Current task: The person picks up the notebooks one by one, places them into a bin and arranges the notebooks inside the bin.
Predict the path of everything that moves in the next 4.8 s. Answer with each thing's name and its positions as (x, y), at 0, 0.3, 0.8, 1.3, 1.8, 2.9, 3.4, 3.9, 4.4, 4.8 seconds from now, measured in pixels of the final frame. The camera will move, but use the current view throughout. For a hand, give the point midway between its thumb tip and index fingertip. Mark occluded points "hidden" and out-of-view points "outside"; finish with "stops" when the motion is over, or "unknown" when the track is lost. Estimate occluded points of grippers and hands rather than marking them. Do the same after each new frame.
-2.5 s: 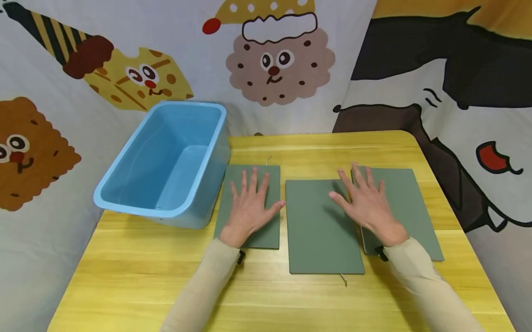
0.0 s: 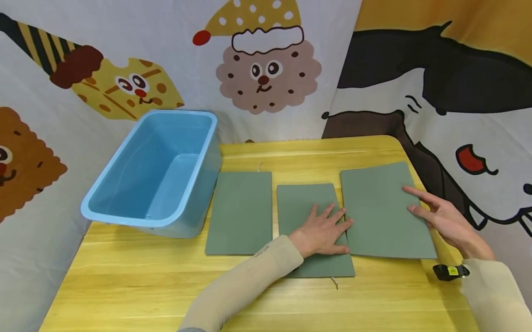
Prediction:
green notebook: (385, 210) (386, 207) (384, 198) (362, 189) (336, 182) (279, 172) (244, 163) (193, 155) (164, 155) (153, 159)
left hand: (354, 236) (346, 227) (319, 201) (286, 184) (241, 171) (95, 168) (104, 171) (98, 170) (91, 169) (92, 170)
right hand: (410, 198) (412, 190) (416, 183) (397, 173) (373, 165) (316, 154) (281, 143) (229, 135) (193, 134) (178, 138)

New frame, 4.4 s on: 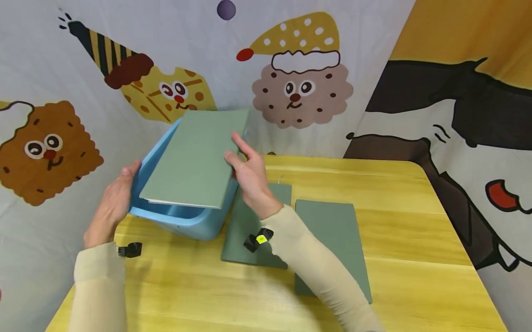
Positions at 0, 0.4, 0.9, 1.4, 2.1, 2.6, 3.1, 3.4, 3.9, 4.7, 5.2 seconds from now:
green notebook: (200, 157) (188, 159) (182, 168) (199, 188) stops
right hand: (230, 140) (214, 143) (200, 150) (221, 151) (293, 177) (332, 195) (349, 213) (343, 227) (338, 225) (347, 219) (350, 213)

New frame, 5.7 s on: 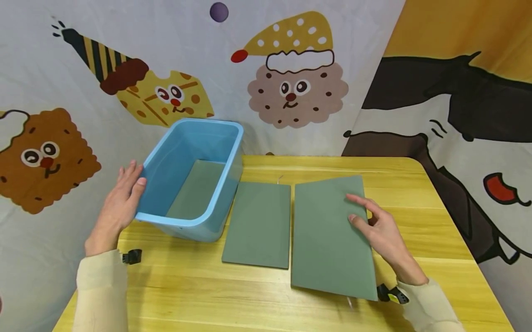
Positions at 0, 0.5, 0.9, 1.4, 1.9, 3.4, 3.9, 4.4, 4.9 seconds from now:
green notebook: (332, 236) (323, 230) (313, 224) (295, 213) (263, 194) (192, 155) (183, 163) (186, 169) (193, 184)
right hand: (351, 206) (347, 198) (341, 190) (328, 178) (306, 157) (227, 125) (215, 132) (218, 137) (208, 140)

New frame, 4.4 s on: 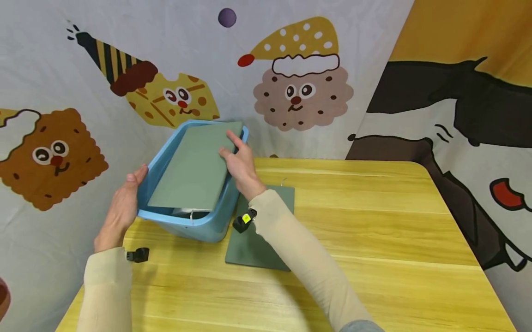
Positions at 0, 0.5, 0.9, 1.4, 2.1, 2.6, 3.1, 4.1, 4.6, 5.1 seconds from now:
green notebook: (195, 166) (203, 180) (196, 189) stops
green notebook: (256, 231) (256, 231) (256, 231) (256, 231) (256, 231) (256, 231) (256, 231) (259, 227) (256, 224) (257, 220)
left hand: (138, 170) (139, 169) (141, 170) (155, 173) (217, 192) (209, 189) (148, 171) stops
right hand: (224, 138) (215, 141) (254, 146) (263, 180) (233, 199) (234, 202) (282, 196) (289, 203) (279, 208) (273, 208)

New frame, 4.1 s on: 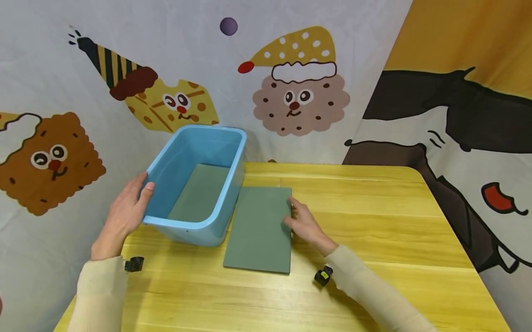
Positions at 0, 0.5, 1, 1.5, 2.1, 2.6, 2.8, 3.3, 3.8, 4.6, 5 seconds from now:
green notebook: (260, 229) (257, 227) (257, 224) (267, 215) (275, 204) (277, 196) (274, 192) (262, 178) (240, 170) (215, 167) (201, 171)
right hand: (288, 207) (278, 211) (272, 212) (281, 200) (295, 187) (302, 177) (302, 173) (293, 159) (271, 148) (242, 146) (223, 148)

